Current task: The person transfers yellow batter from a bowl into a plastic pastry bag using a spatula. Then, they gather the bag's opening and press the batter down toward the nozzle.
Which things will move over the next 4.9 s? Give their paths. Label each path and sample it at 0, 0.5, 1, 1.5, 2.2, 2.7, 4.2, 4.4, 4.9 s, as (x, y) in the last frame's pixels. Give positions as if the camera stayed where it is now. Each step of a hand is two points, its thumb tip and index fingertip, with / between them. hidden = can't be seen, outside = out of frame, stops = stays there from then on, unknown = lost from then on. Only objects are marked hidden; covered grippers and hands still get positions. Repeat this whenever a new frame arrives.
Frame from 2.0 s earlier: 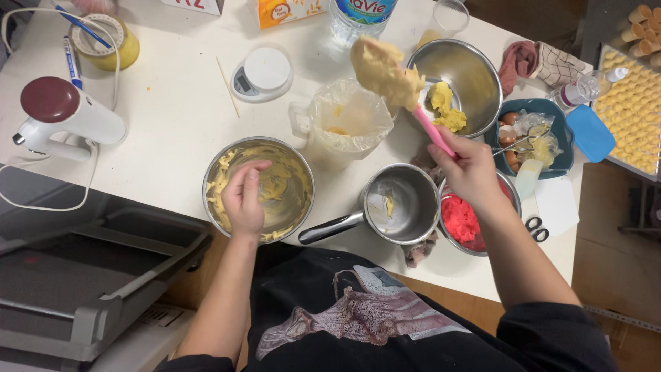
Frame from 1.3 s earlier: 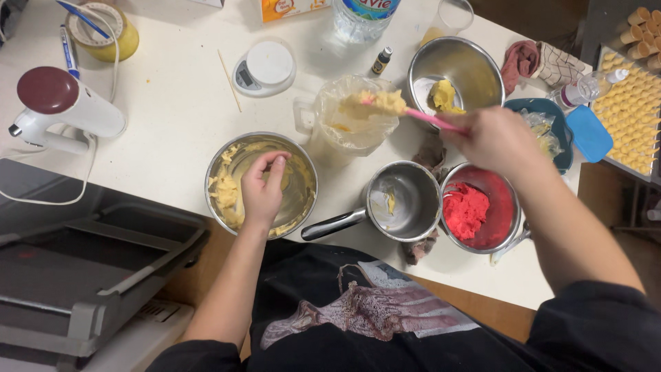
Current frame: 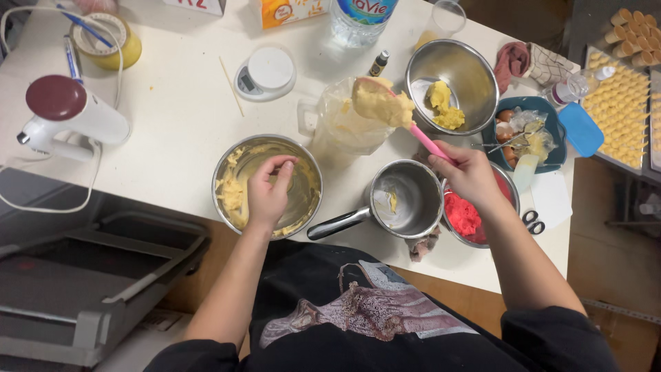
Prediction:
pink spatula: (409, 123) (412, 120) (384, 116) (372, 119) (385, 107) (378, 120) (384, 117) (378, 124) (380, 130)
left hand: (289, 163)/(294, 158) (270, 166)/(274, 161) (352, 133)/(316, 94) (348, 134)/(339, 134) (354, 135)/(336, 129) (357, 146)/(337, 78) (358, 141)/(336, 81) (356, 136)/(333, 80) (352, 133)/(328, 80)
right hand: (433, 159)/(431, 143) (436, 154)/(436, 138) (415, 124)/(412, 123) (400, 127)/(399, 130) (415, 111)/(413, 109) (403, 125)/(403, 127) (418, 131)/(412, 120) (410, 142)/(408, 141) (414, 144)/(403, 137)

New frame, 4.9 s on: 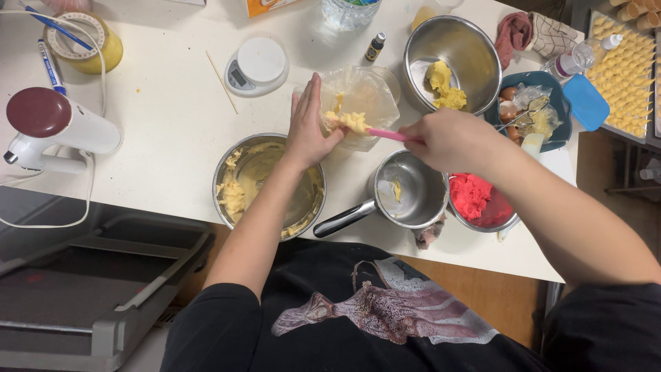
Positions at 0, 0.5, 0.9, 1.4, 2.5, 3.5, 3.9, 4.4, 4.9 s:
pink spatula: (374, 131) (394, 119) (415, 89) (393, 141) (227, 179) (275, 188) (275, 189) (265, 192) (269, 145)
steel mixing bowl smeared with yellow batter: (268, 187) (268, 187) (268, 187) (268, 187) (251, 193) (252, 195) (242, 184) (235, 172) (256, 177)
left hand: (344, 131)/(314, 75) (344, 131)/(315, 77) (347, 134)/(319, 79) (249, 193)/(234, 177) (206, 142)/(239, 148) (223, 172)/(228, 158) (209, 171)/(210, 155) (207, 156)/(206, 140) (236, 144)/(241, 134)
right hand: (411, 146)/(398, 137) (444, 129)/(433, 120) (473, 114)/(462, 100) (439, 175)/(429, 167) (245, 193)/(255, 193) (304, 204)/(303, 198) (300, 203)/(306, 208) (295, 200)/(287, 195) (286, 160)/(294, 157)

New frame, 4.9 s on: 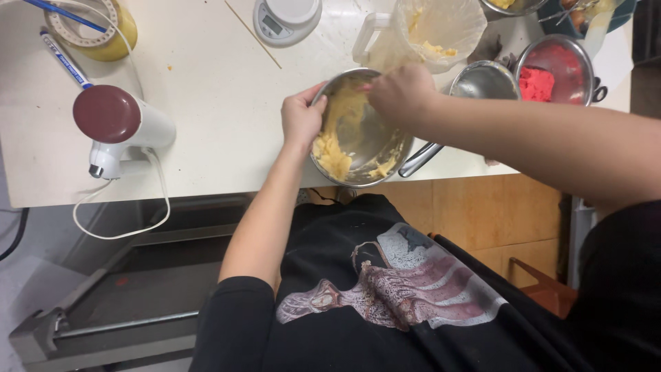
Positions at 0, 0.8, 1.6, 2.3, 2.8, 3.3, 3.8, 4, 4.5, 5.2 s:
pink spatula: (364, 89) (371, 170) (370, 129) (349, 153) (405, 130) (589, 21) (508, 43) (502, 45) (510, 42) (528, 50)
steel mixing bowl smeared with yellow batter: (360, 128) (367, 121) (342, 128) (344, 127) (348, 133) stops
left hand: (326, 96)/(327, 83) (321, 117)/(316, 103) (294, 124)/(289, 112) (260, 133)/(289, 114) (232, 140)/(265, 119) (250, 168)/(273, 138) (295, 195)/(306, 165) (300, 196)/(311, 167) (286, 201)/(299, 173) (251, 184)/(271, 162)
right hand: (387, 103)/(393, 96) (387, 182)/(392, 191) (393, 146)/(399, 150) (381, 163)/(377, 171) (439, 155)/(425, 157) (599, 76)/(596, 57) (541, 85)/(539, 68) (531, 89)/(528, 75) (537, 82)/(534, 66) (550, 94)/(557, 71)

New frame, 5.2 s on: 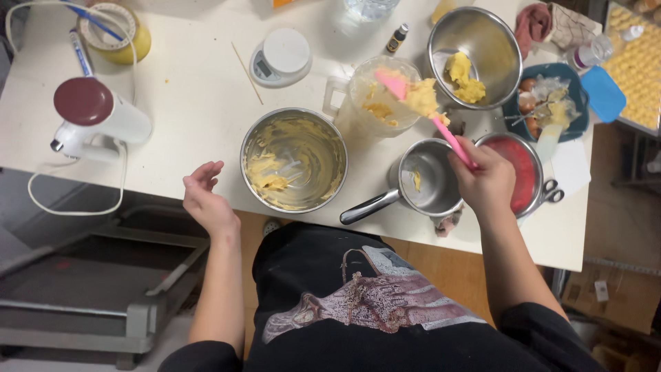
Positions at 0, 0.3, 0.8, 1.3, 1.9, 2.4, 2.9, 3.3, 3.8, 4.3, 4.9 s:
pink spatula: (434, 118) (397, 131) (319, 179) (302, 182) (325, 200) (344, 198) (329, 142) (336, 172) (294, 185) (326, 166) (288, 173)
steel mixing bowl smeared with yellow batter: (293, 160) (293, 160) (293, 160) (285, 148) (292, 145) (286, 138) (288, 141) (293, 140) (295, 144) (299, 149) (300, 146)
left hand: (185, 178)/(213, 165) (180, 171)/(208, 161) (208, 163)/(214, 156) (248, 153)/(246, 144) (251, 152)/(250, 146) (250, 146)/(250, 138) (258, 157)/(249, 131) (260, 156)/(252, 133) (231, 146)/(256, 133) (234, 143)/(256, 132) (233, 152)/(259, 135)
right hand: (450, 155)/(455, 138) (424, 166)/(427, 163) (346, 198)/(341, 187) (331, 214)/(322, 192) (356, 236)/(346, 209) (383, 233)/(374, 204) (364, 159)/(365, 152) (362, 175)/(367, 176) (313, 190)/(313, 204) (343, 184)/(343, 190) (306, 188)/(303, 198)

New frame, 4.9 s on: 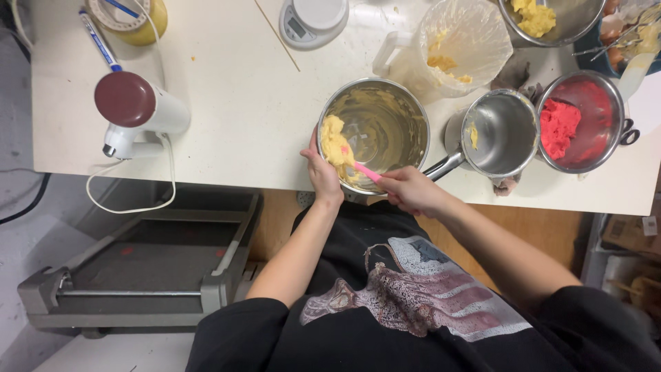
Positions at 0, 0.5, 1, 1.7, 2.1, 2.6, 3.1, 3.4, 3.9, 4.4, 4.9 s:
pink spatula: (357, 165) (423, 153) outside (541, 80) (554, 73) (551, 72) (555, 75) (558, 73) (558, 71) (420, 138) (417, 119)
steel mixing bowl smeared with yellow batter: (373, 135) (381, 139) (383, 156) (383, 156) (383, 156) (383, 156) (383, 156) (383, 156) (383, 156) (373, 150) (372, 137)
left hand: (299, 149)/(319, 124) (298, 150)/(317, 127) (285, 183)/(290, 150) (300, 214)/(298, 178) (301, 214)/(299, 180) (304, 214)/(304, 180) (304, 213)/(304, 180) (306, 210)/(305, 180) (308, 207)/(305, 181) (328, 147)/(315, 132) (333, 156)/(323, 116)
right hand: (380, 181)/(375, 191) (456, 186)/(438, 180) outside (571, 126)/(572, 106) (577, 126)/(578, 103) (569, 123)/(570, 100) (574, 123)/(578, 100) (577, 123)/(581, 99) (576, 126)/(568, 103) (458, 148)/(460, 148) (449, 134)/(450, 130)

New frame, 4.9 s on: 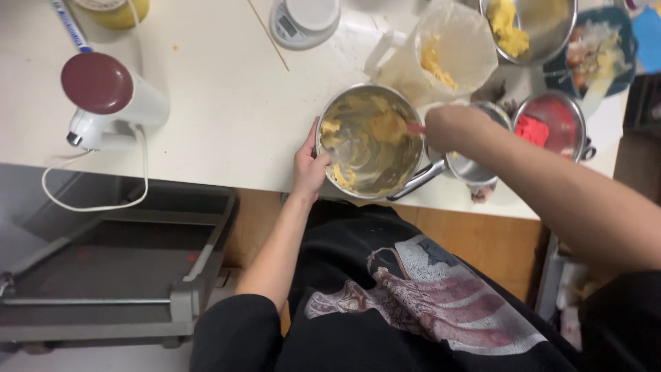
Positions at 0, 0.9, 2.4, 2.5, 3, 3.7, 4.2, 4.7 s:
pink spatula: (410, 127) (329, 135) (370, 181) (384, 171) (547, 92) (441, 152) (440, 133) (468, 119)
steel mixing bowl smeared with yellow batter: (369, 141) (349, 134) (348, 144) (349, 142) (350, 145) (373, 145) stops
left hand: (330, 158)/(321, 118) (312, 107)/(313, 95) (305, 139)/(297, 121) (304, 139)/(296, 121) (306, 136)/(299, 118) (323, 134)/(313, 117) (329, 133)/(321, 118) (330, 133)/(324, 118)
right hand: (439, 141)/(440, 139) (362, 136)/(364, 134) (402, 203)/(393, 210) (419, 198)/(408, 196) (573, 139)/(573, 133) (477, 176)/(468, 182) (467, 161)/(454, 166) (497, 157)/(477, 159)

